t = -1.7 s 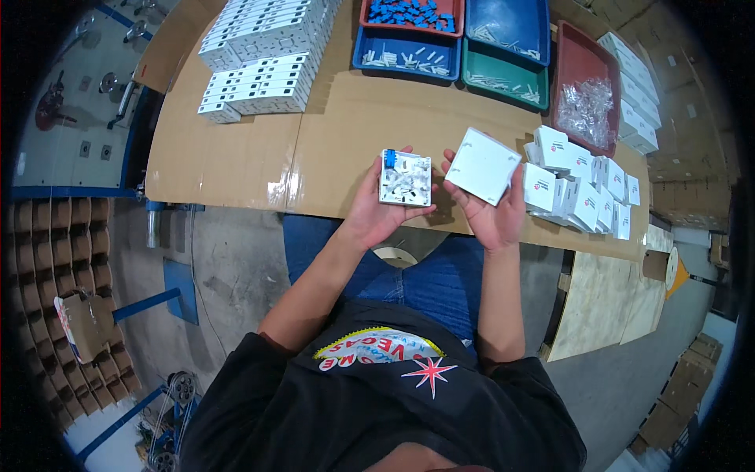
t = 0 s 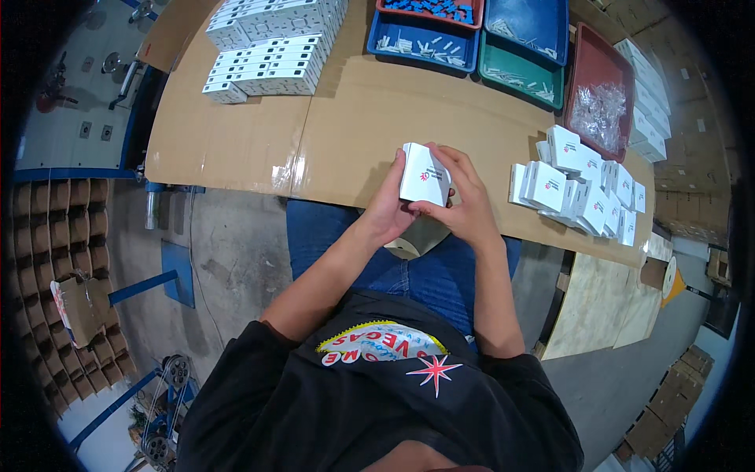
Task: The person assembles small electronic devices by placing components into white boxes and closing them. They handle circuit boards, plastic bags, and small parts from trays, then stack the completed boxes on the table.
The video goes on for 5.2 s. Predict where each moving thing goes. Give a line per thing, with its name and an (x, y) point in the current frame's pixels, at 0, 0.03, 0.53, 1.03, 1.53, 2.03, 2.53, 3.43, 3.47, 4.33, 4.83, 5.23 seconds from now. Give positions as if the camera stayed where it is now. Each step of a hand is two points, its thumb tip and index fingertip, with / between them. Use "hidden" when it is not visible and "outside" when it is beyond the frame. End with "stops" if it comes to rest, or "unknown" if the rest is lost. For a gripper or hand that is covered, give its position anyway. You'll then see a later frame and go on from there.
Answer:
white plastic box base with blue connector: (419, 177) (419, 177) (418, 173) (396, 169) (391, 165) (421, 180) (435, 195) (436, 193) (436, 193) (435, 186) (419, 165) (429, 163)
white square lid with logo: (426, 176) (426, 176) (423, 175) (394, 174) (390, 175) (419, 193) (434, 206) (434, 206) (434, 206) (433, 195) (418, 178) (427, 174)
left hand: (397, 149)/(436, 156) (397, 149)/(436, 155) (417, 173)/(426, 162) (385, 178)/(394, 160) (383, 182)/(392, 155) (410, 206)/(415, 178) (424, 218)/(435, 181) (423, 213)/(426, 179) (423, 212)/(427, 179) (424, 196)/(422, 174) (410, 167)/(408, 152) (416, 167)/(413, 146)
right hand: (415, 208)/(432, 148) (414, 208)/(432, 148) (412, 202)/(443, 143) (409, 203)/(420, 210) (409, 197)/(418, 197) (435, 201)/(444, 169) (446, 207)/(451, 181) (446, 212)/(456, 182) (445, 212)/(456, 182) (443, 203)/(452, 179) (434, 187)/(438, 166) (443, 172)/(448, 158)

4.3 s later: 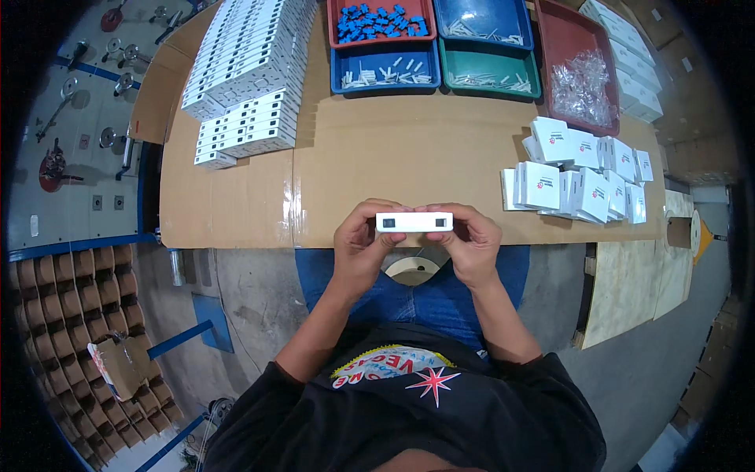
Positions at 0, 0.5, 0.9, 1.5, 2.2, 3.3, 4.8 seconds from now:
white plastic box base with blue connector: (414, 221) (398, 201) (412, 194) (395, 171) (244, 83) (252, 92) hidden
white square lid with logo: (414, 230) (399, 214) (412, 205) hidden hidden hidden hidden
left hand: (404, 233)/(398, 212) (387, 206)/(384, 191) (397, 203)/(392, 181) (341, 235)/(350, 207) (332, 270)/(326, 260) outside (422, 268)/(413, 274)
right hand: (426, 235)/(430, 209) (417, 218)/(419, 195) (428, 198)/(432, 182) (403, 174)/(398, 161) (256, 88)/(262, 76) (245, 104)/(255, 97) (541, 235)/(541, 230)

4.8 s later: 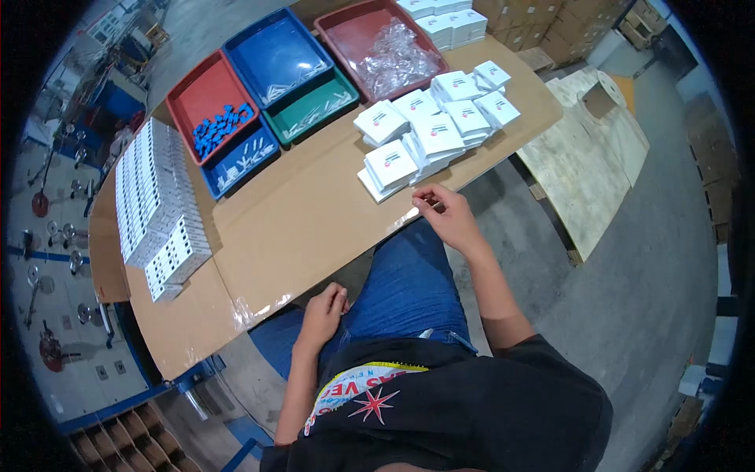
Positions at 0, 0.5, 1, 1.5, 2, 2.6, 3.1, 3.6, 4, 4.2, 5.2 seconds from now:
small stack of white boxes: (490, 79) (490, 79) (490, 79) (490, 79) (490, 79) (490, 82) (485, 73) (380, 48) (330, 171) (338, 175) (339, 160)
white square box with logo lid: (492, 74) (492, 74) (492, 74) (492, 74) (492, 74) (492, 77) (489, 65) (387, 37) (324, 164) (334, 167) (376, 131)
left hand: (346, 291)/(344, 300) (386, 276)/(372, 263) (385, 281)/(374, 267) (386, 280)/(376, 267) (380, 282)/(372, 269) (385, 283)/(371, 264) (385, 286)/(373, 265) (387, 282)/(375, 269) (341, 229)/(317, 212) (346, 204)/(304, 187) (354, 187)/(338, 153)
right hand: (417, 201)/(417, 197) (400, 198)/(400, 181) (385, 204)/(383, 177) (391, 202)/(389, 177) (483, 75)/(488, 68) (485, 72)/(490, 84) (481, 64)/(485, 71) (387, 50)/(386, 46) (330, 174)/(315, 155) (338, 178)/(325, 162) (378, 123)/(371, 110)

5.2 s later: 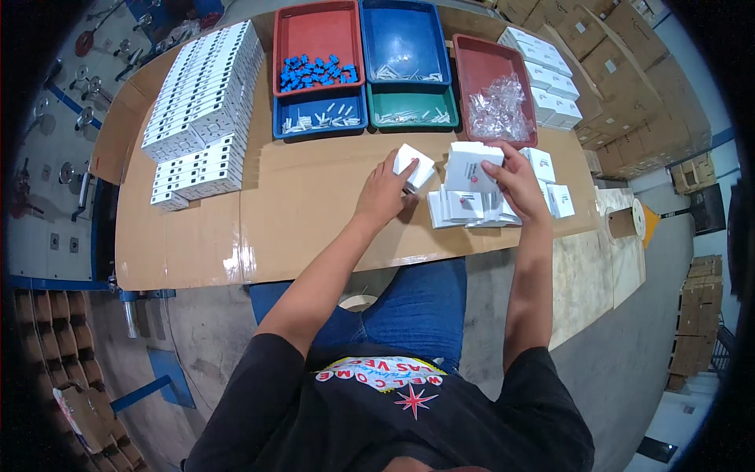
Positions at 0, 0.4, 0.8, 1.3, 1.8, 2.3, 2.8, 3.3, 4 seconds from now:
small stack of white boxes: (413, 169) (428, 171) stops
white square box with logo lid: (474, 169) (478, 192) (413, 216) (351, 210) (345, 216) (335, 216) (344, 223) (350, 225) (345, 231)
left hand: (412, 199)/(416, 163) (421, 197)/(421, 155) (373, 197)/(409, 192) (320, 199)/(358, 183) (328, 200)/(361, 194) (311, 200)/(355, 201) (329, 212)/(365, 210) (351, 232)/(372, 219) (348, 242)/(372, 230)
right hand: (484, 165)/(480, 149) (488, 185)/(486, 169) (431, 224)/(435, 198) (387, 217)/(392, 201) (367, 256)/(350, 206) (362, 261)/(350, 209) (347, 250)/(341, 205) (356, 254)/(346, 208) (356, 258)/(344, 220)

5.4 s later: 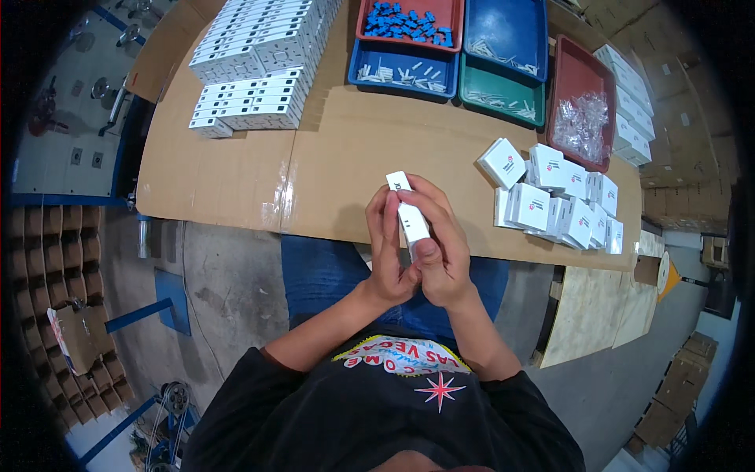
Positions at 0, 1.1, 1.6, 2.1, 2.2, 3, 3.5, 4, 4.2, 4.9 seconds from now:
white square box with logo lid: (409, 215) (400, 204) (391, 209) (394, 214) (395, 214) (404, 215) (413, 217) (412, 218) (400, 220) (398, 216)
left hand: (428, 262)/(389, 192) (427, 242)/(370, 170) (411, 250)/(371, 169) (411, 256)/(377, 177) (411, 255)/(377, 178) (382, 197)/(417, 196) (393, 203)/(426, 203) (396, 207)/(425, 205) (404, 218)/(397, 182) (411, 246)/(382, 186)
right hand: (419, 244)/(405, 192) (413, 219)/(409, 180) (395, 230)/(392, 190) (412, 227)/(390, 205) (413, 226)/(391, 205) (391, 255)/(393, 190) (404, 251)/(405, 195) (413, 251)/(407, 196) (417, 242)/(417, 179) (409, 224)/(396, 191)

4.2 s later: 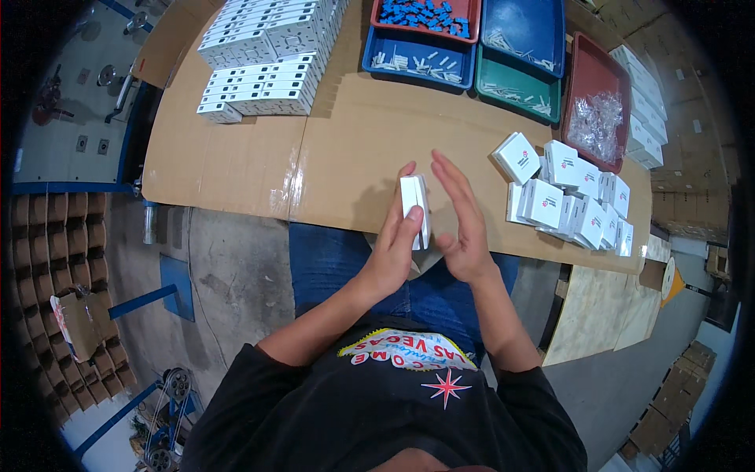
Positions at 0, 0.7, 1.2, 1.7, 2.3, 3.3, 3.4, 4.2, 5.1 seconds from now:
white square box with logo lid: (414, 211) (413, 207) (405, 192) (409, 189) (420, 205) (423, 208) (423, 209) (433, 224) (419, 209)
left hand: (419, 209)/(412, 172) (425, 238)/(398, 176) (373, 175)/(415, 172) (375, 174)/(426, 185) (376, 172)/(434, 187) (401, 189)/(429, 193) (404, 190)/(430, 193) (419, 217)/(444, 216) (433, 239)/(402, 176)
right hand: (433, 235)/(434, 170) (424, 215)/(412, 181) (411, 239)/(416, 180) (419, 243)/(423, 187) (422, 226)/(418, 181) (421, 249)/(425, 186) (419, 248)/(424, 185) (447, 263)/(422, 203) (429, 220)/(416, 181)

